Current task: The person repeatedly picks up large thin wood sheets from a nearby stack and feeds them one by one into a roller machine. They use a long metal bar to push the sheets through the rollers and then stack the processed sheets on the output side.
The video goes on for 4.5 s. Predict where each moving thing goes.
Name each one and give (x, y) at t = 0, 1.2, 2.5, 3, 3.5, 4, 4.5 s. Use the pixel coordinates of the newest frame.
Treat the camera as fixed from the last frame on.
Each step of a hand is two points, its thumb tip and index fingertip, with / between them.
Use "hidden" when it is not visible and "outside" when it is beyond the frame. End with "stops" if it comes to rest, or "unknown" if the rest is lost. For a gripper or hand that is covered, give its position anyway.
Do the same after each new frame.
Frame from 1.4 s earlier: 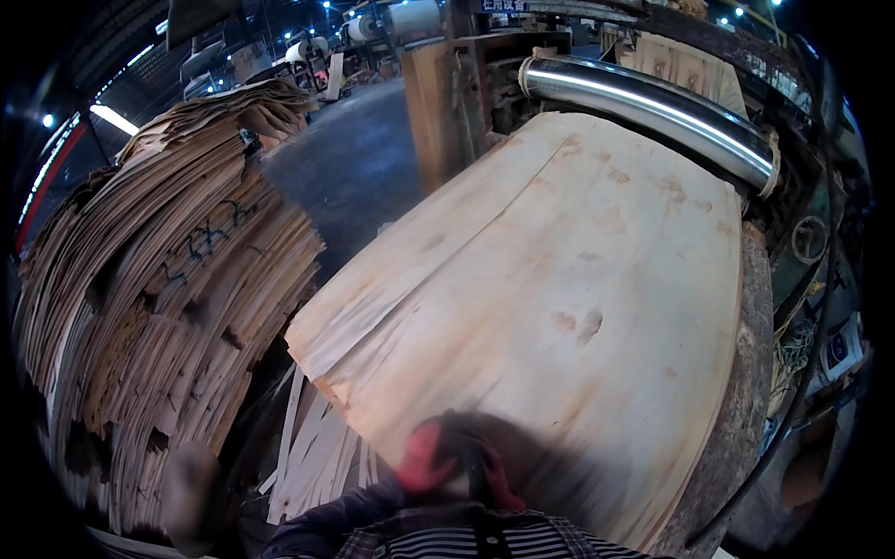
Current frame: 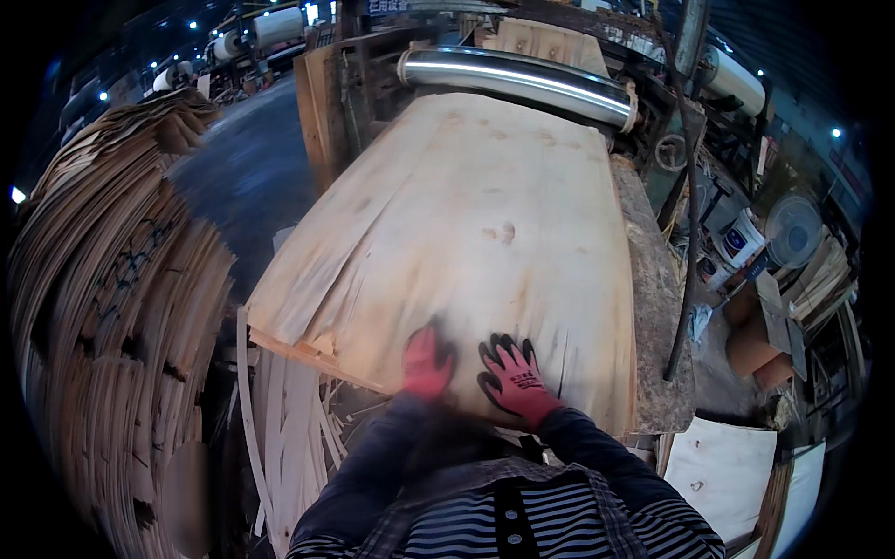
left hand: (449, 356)/(433, 329) (453, 357)/(443, 324) (488, 355)/(486, 321) (488, 357)/(488, 322) (477, 354)/(476, 321) (435, 378)/(430, 347) (448, 380)/(441, 346)
right hand: (487, 382)/(488, 356) (461, 379)/(464, 352) (454, 365)/(457, 338) (457, 371)/(460, 344) (466, 371)/(470, 344) (448, 378)/(446, 350) (463, 378)/(453, 347)

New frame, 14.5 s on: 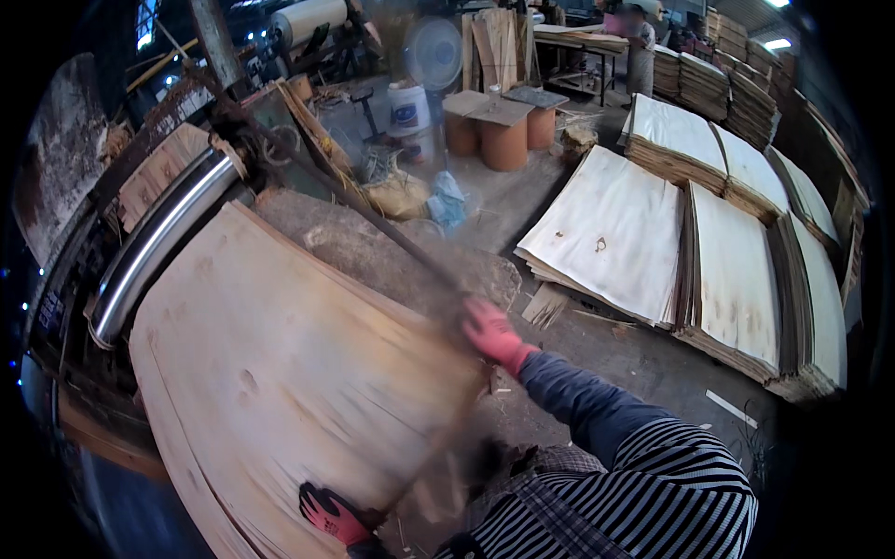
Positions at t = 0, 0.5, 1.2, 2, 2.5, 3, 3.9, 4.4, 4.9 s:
long dark metal lever bar: (343, 196) (343, 196) (343, 196) (343, 196) (343, 196) (351, 114) (313, 77) (263, 112) (244, 119)
left hand: (328, 497)/(307, 486) (394, 360)/(366, 347) (385, 355)/(353, 351) (393, 382)/(360, 359) (418, 363)/(382, 350) (452, 283)/(428, 292) (462, 289)/(452, 307) (388, 243)/(380, 260) (369, 257)/(369, 274)
right hand: (468, 324)/(470, 300) (524, 301)/(525, 302) (501, 383)/(496, 377) (511, 370)/(503, 367) (517, 293)/(515, 291) (449, 202)/(440, 199) (271, 131)/(264, 136) (233, 168)/(230, 171) (239, 189)/(233, 190)

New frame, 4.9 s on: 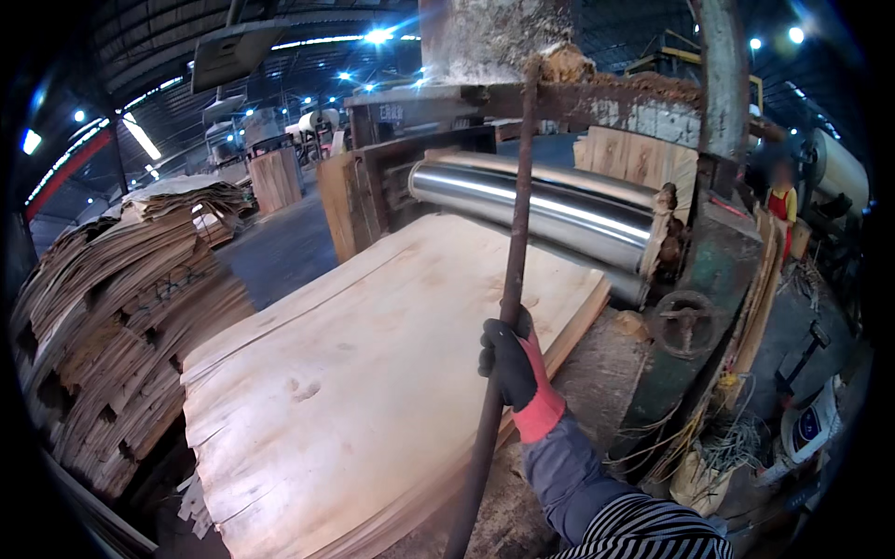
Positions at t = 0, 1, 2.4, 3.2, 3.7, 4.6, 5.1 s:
long dark metal lever bar: (513, 286) (536, 246) (543, 284) (540, 299) (540, 304) (532, 310) (533, 310)
left hand: (418, 548)/(410, 540) (430, 549)/(432, 548) outside outside outside outside outside
right hand: (493, 326)/(504, 310) (531, 220)/(531, 216) (535, 214)/(534, 213) (528, 229)/(528, 225) (527, 234)/(531, 234) (524, 240)/(523, 235) (523, 240)/(526, 239)

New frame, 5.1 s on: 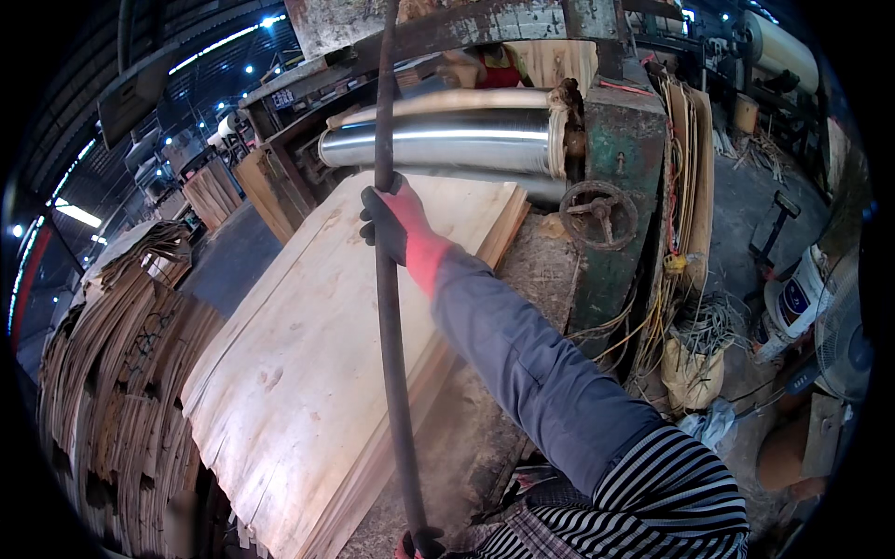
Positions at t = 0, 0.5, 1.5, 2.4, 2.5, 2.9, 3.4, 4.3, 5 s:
long dark metal lever bar: (385, 252) (384, 252) (383, 254) (384, 252) (383, 252) (379, 249) (373, 239) (373, 233) (366, 248)
left hand: (430, 538)/(431, 531) (430, 536)/(431, 529) (430, 535)/(430, 528) (429, 532)/(429, 525) (429, 532)/(429, 525) (425, 533)/(425, 525) (392, 525)/(414, 519) (403, 525)/(416, 518) (409, 532)/(423, 525)

